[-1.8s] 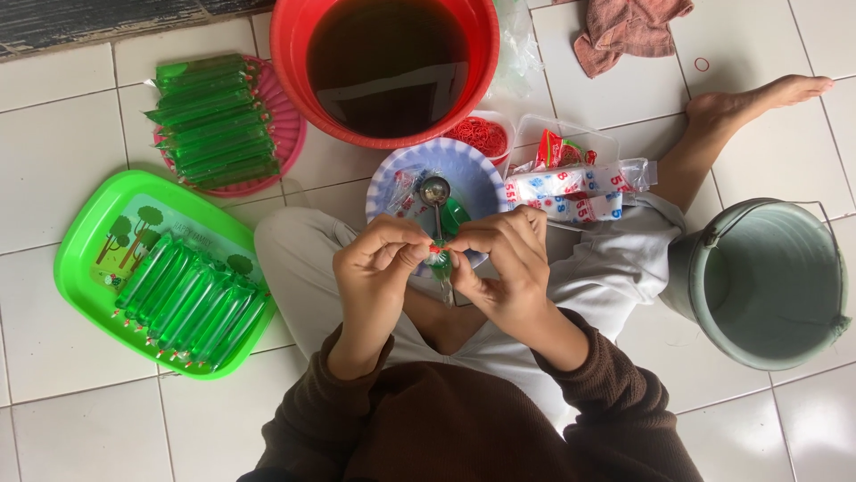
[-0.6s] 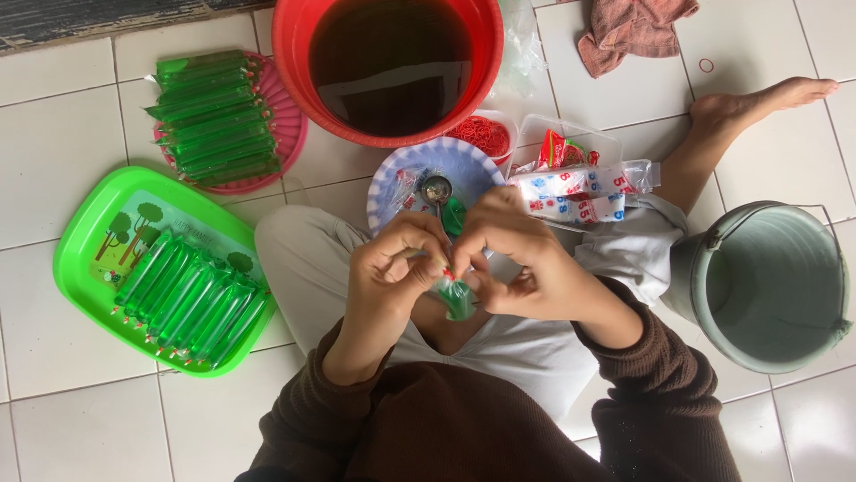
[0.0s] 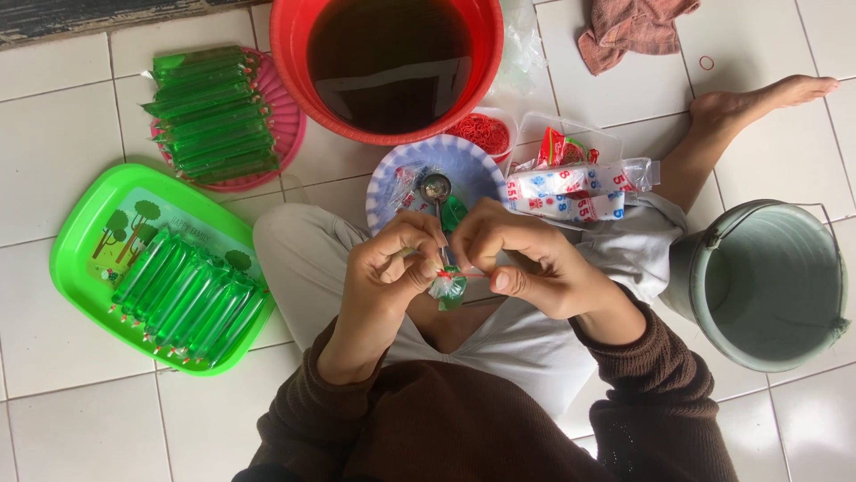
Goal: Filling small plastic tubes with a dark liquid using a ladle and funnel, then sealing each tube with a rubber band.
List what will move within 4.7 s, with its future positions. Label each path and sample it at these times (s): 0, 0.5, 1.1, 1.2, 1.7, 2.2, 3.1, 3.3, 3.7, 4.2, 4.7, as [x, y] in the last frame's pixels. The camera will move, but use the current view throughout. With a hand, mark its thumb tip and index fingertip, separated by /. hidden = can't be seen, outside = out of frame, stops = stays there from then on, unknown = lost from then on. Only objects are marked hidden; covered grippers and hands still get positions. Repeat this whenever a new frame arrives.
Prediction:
green-filled plastic tube: [449, 289] [425, 237] [436, 262] [428, 282] [431, 287] [441, 287] [442, 272] [441, 272] [442, 271] [438, 276] [398, 238]
red rubber band: [452, 274] [436, 244] [441, 251] [447, 253] [446, 282] [448, 285] [452, 254] [452, 252] [449, 251] [442, 251] [349, 211]
left hand: [445, 258]/[440, 265] [406, 234]/[436, 257] [435, 240]/[420, 220] [447, 243]/[436, 227] [449, 245]/[434, 245] [449, 260]/[447, 268] [440, 248]/[437, 255] [439, 246]/[436, 251] [441, 245]/[440, 252] [429, 241]/[429, 248] [320, 210]/[330, 215]
right hand: [482, 277]/[485, 288] [469, 244]/[450, 203] [449, 257]/[467, 238] [448, 258]/[455, 235] [444, 275]/[447, 257] [451, 274]/[449, 266] [455, 249]/[458, 246] [452, 260]/[453, 246] [456, 251]/[457, 246] [446, 251]/[446, 241] [470, 249]/[427, 245]

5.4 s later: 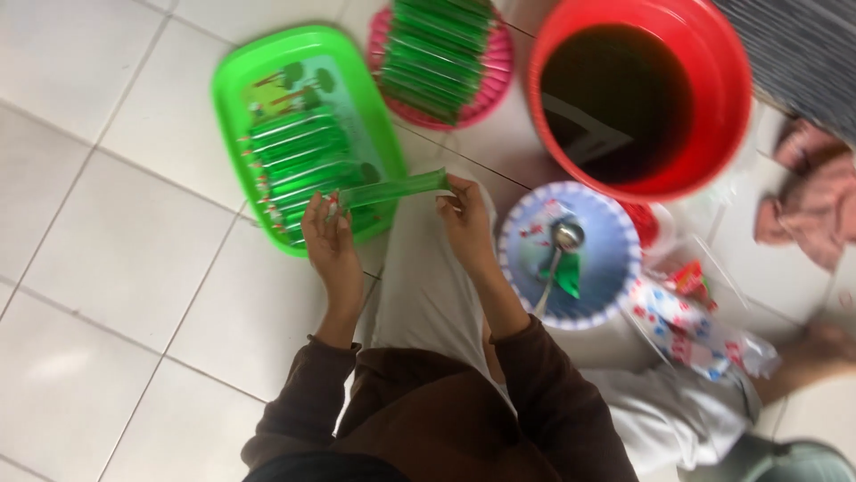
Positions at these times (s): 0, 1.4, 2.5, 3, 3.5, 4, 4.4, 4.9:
clear plastic tube: hidden hidden [791, 366] outside [569, 285] [596, 297] [622, 296] [618, 296]
green plastic funnel: [566, 274] [566, 274] [566, 274] [566, 274] [566, 274] [570, 271] [635, 284] [635, 287]
left hand: [341, 219]/[316, 195] [584, 270]/[598, 232] [762, 359]/[777, 352] [732, 324]/[739, 311] [574, 233]/[580, 242] [605, 286]/[604, 302] [624, 297]/[627, 302] [622, 298]/[625, 301]
right hand: [443, 200]/[448, 179] [588, 269]/[601, 243] [817, 378]/[819, 382] outside [570, 348]/[572, 347] [581, 300]/[588, 292] [665, 314]/[666, 314] [668, 322]/[669, 320]

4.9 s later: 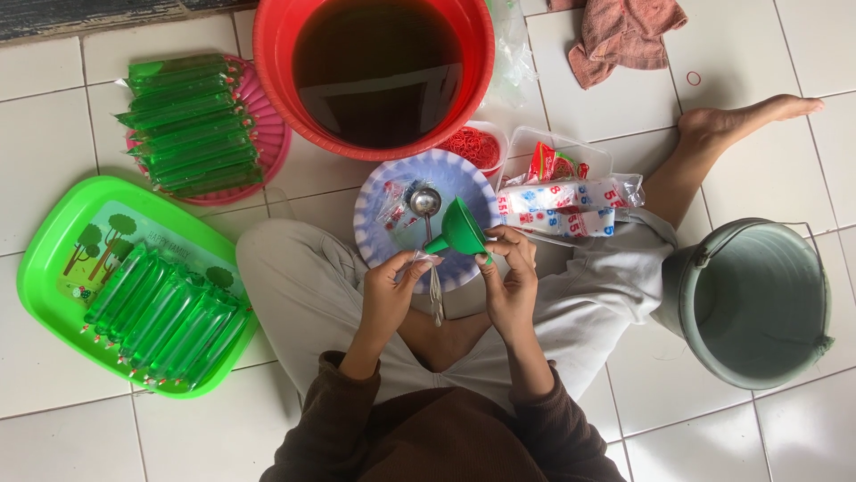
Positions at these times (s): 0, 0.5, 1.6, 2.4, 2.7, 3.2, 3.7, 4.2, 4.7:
clear plastic tube: [425, 261] [426, 261] [426, 268] [437, 315] [416, 285] [376, 229] [366, 157] [345, 165] [360, 156]
green plastic funnel: [459, 230] [460, 232] [469, 230] [440, 270] [433, 274] [338, 203] [323, 108] [302, 123] [350, 126]
small metal ladle: [431, 248] [431, 248] [431, 248] [431, 248] [431, 248] [433, 252] [457, 209] [468, 206] [458, 80]
left hand: [429, 261]/[436, 260] [427, 259]/[434, 258] [428, 266]/[435, 253] [434, 274]/[437, 255] [430, 285]/[390, 240] [350, 219]/[284, 190] [349, 140]/[289, 84] [318, 142]/[259, 102] [352, 144]/[308, 102]
right hand: [478, 253]/[479, 250] [479, 255]/[480, 252] [488, 251]/[483, 252] [466, 288]/[459, 293] [462, 297]/[449, 293] [440, 294]/[427, 297] [464, 219]/[466, 216] [472, 209]/[473, 211] [456, 74]/[464, 83]

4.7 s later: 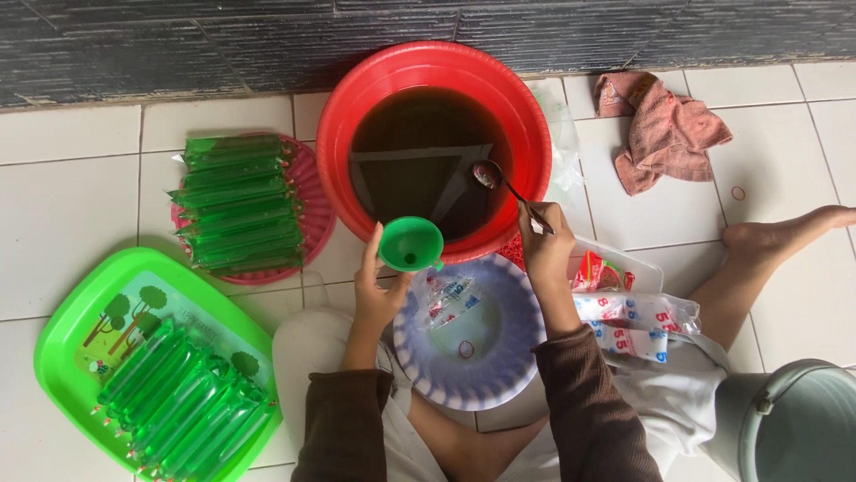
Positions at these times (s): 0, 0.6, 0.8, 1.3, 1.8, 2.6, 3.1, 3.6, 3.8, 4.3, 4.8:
clear plastic tube: [420, 281] [420, 291] [424, 303] [470, 366] [477, 401] [446, 350] [430, 322] [447, 348] [461, 372] [485, 411] [484, 416]
green plastic funnel: [409, 244] [406, 250] [419, 261] [472, 324] [481, 346] [430, 295] [410, 279] [441, 303] [458, 326] [483, 366] [490, 368]
small metal ladle: [515, 195] [527, 216] [559, 237] [655, 404] outside [580, 296] [533, 220] [566, 250] [602, 289] outside outside
left hand: [411, 267]/[374, 224] [413, 267]/[358, 221] [422, 278]/[366, 231] [475, 346]/[410, 290] [469, 355]/[404, 308] [430, 315]/[370, 287] [411, 296]/[372, 273] [441, 327]/[412, 279] [453, 353]/[431, 299] [483, 387]/[434, 326] [483, 385]/[437, 332]
right hand: [521, 204]/[530, 214] [558, 207]/[577, 209] [591, 216]/[607, 227] [661, 330]/[681, 342] outside [559, 273]/[577, 292] [538, 214]/[546, 226] [586, 223]/[598, 241] [627, 245]/[646, 263] [761, 418]/[792, 445] outside

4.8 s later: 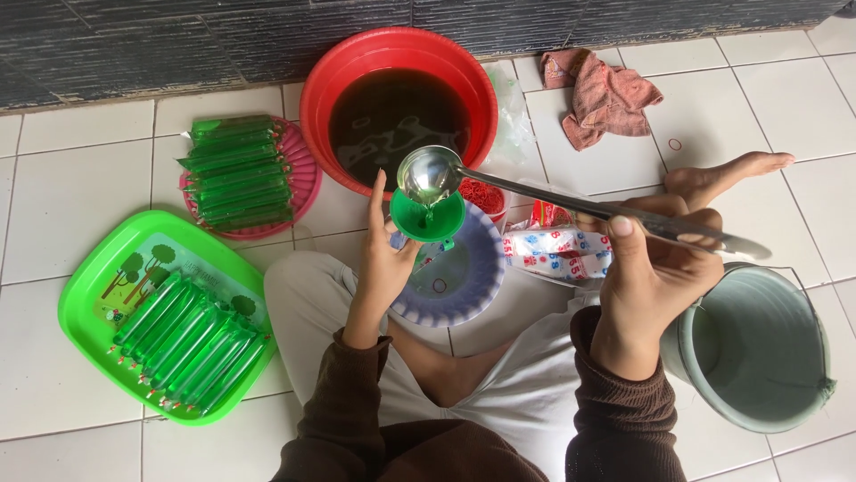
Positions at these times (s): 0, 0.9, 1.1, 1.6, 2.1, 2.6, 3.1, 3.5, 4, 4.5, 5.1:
green plastic funnel: [427, 214] [403, 197] [402, 203] [398, 205] [400, 205] [411, 218] [417, 227] [414, 223] [396, 201] [378, 201] [375, 191]
small metal ladle: [568, 205] [477, 135] [471, 136] [475, 139] [495, 132] [535, 178] [564, 225] [554, 265] [507, 148] [474, 131] [478, 145]
left hand: [426, 236]/[380, 178] [404, 212]/[356, 159] [395, 214]/[353, 167] [393, 213]/[360, 172] [392, 222]/[357, 176] [406, 240]/[362, 182] [416, 249]/[372, 189] [411, 245]/[368, 188] [389, 219]/[348, 170] [371, 219]/[344, 193] [369, 203]/[325, 166]
right hand: [623, 212]/[658, 232] [485, 147]/[494, 160] [477, 146]/[480, 154] [489, 138]/[497, 151] [522, 122]/[536, 134] [578, 167]/[599, 185] [609, 227]/[618, 250] [589, 294]/[590, 294] [517, 156]/[539, 164] [483, 140]/[491, 151] [496, 138]/[503, 146]

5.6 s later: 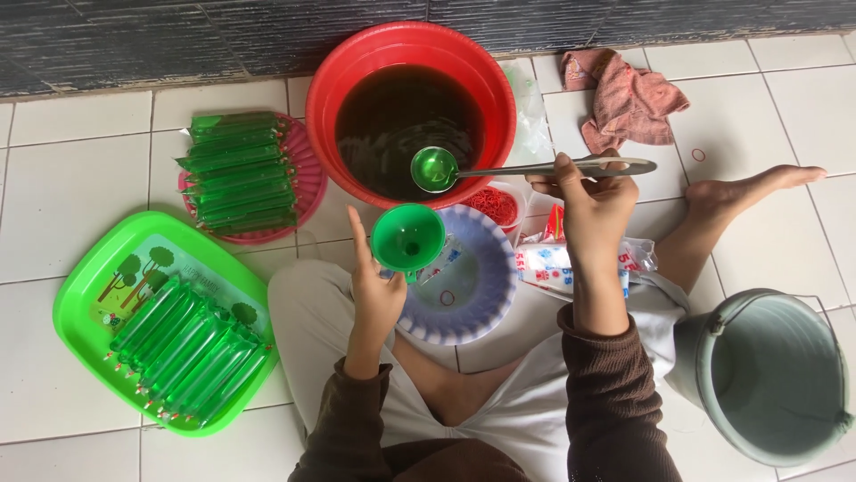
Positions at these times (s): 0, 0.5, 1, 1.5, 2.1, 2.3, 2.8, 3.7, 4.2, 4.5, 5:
clear plastic tube: hidden hidden hidden hidden hidden hidden hidden [431, 285] [417, 251] [413, 224] [405, 235]
green plastic funnel: [408, 238] [428, 250] [435, 254] [422, 251] [407, 246] [416, 252] [426, 260] [511, 226] [471, 268] stops
small metal ladle: [528, 170] [571, 213] [595, 220] [520, 186] [471, 233] [503, 256] [469, 311] [482, 292] stops
left hand: [394, 263]/[344, 219] [415, 276]/[368, 225] [427, 282]/[378, 223] [416, 270]/[373, 225] [389, 265]/[356, 227] [401, 261]/[371, 222] [423, 279]/[407, 237] [425, 268]/[393, 227] [413, 232]/[382, 195] [413, 200]/[380, 163] [418, 179]/[389, 138]
right hand: [561, 158]/[573, 169] [619, 226]/[645, 239] [682, 233]/outside [536, 187]/[543, 193] [475, 261]/[483, 270] [518, 274]/[522, 284] [500, 325]/[495, 310] [507, 260]/[511, 259] [425, 262]/[428, 226] [423, 220]/[406, 202] [415, 205]/[401, 196]

